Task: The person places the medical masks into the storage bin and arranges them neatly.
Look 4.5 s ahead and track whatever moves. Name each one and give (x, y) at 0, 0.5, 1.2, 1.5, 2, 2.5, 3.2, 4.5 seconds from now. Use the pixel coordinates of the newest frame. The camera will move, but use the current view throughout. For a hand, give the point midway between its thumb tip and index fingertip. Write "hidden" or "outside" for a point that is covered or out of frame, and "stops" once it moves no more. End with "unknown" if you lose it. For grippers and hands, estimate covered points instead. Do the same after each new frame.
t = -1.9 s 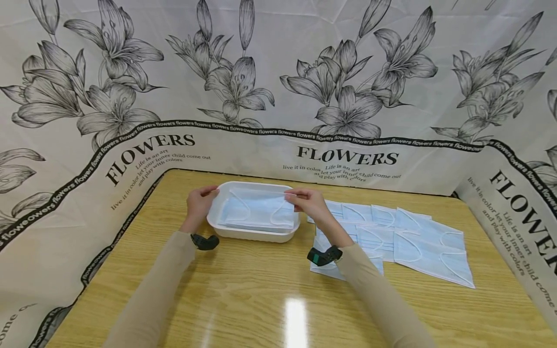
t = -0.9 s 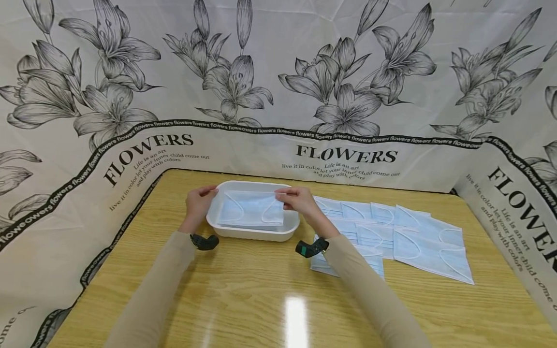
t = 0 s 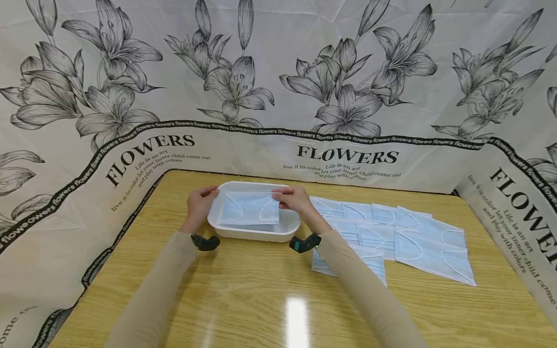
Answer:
right hand: (281, 193) (283, 195) (285, 199) (285, 199) (287, 199) (289, 196) (305, 199) (339, 213)

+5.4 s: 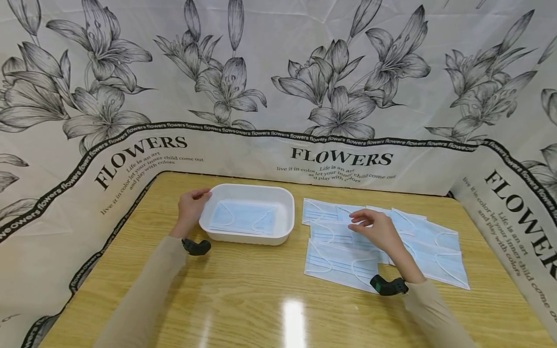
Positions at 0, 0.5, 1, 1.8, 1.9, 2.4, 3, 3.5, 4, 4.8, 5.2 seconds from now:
right hand: (358, 221) (363, 223) (369, 226) (375, 238) (375, 239) (376, 245) (378, 251) (376, 253) (374, 257) (378, 249) (380, 244)

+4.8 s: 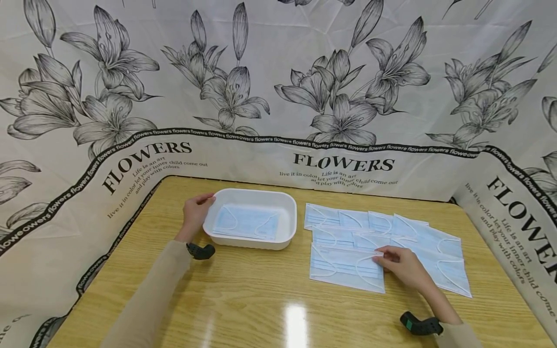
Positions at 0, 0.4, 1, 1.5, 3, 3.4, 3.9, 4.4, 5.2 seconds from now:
light blue medical mask: (347, 267) (347, 261) (345, 255) (344, 247) (304, 230) (293, 226) (281, 223) (270, 222) (268, 221)
right hand: (380, 254) (381, 249) (380, 242) (382, 236) (342, 218) (330, 214) (319, 210) (309, 209) (307, 209)

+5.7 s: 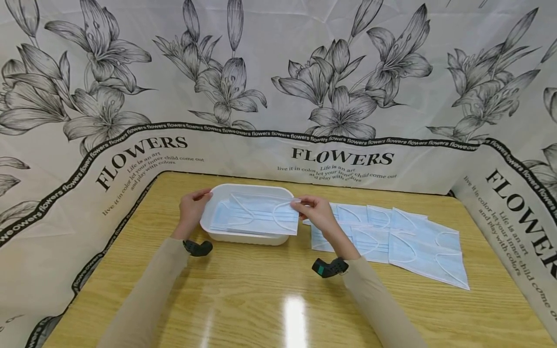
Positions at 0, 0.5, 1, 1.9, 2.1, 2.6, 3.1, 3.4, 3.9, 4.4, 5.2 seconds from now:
light blue medical mask: (263, 215) (255, 210) (248, 212) (243, 211) (242, 211) (240, 214) (240, 216) (240, 217) (239, 217) (240, 217) (244, 219)
right hand: (300, 201) (291, 197) (284, 199) (277, 199) (277, 200) (277, 202) (276, 202) (275, 203) (274, 205) (275, 205) (281, 203)

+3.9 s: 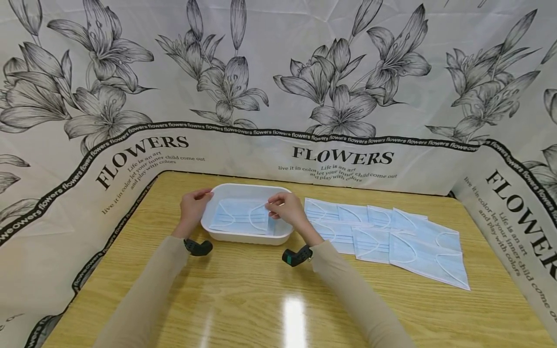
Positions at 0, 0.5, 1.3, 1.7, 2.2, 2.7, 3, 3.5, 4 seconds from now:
right hand: (275, 205) (277, 205) (282, 202) (288, 208) (302, 214) (324, 215) (336, 217) (358, 220) (379, 225)

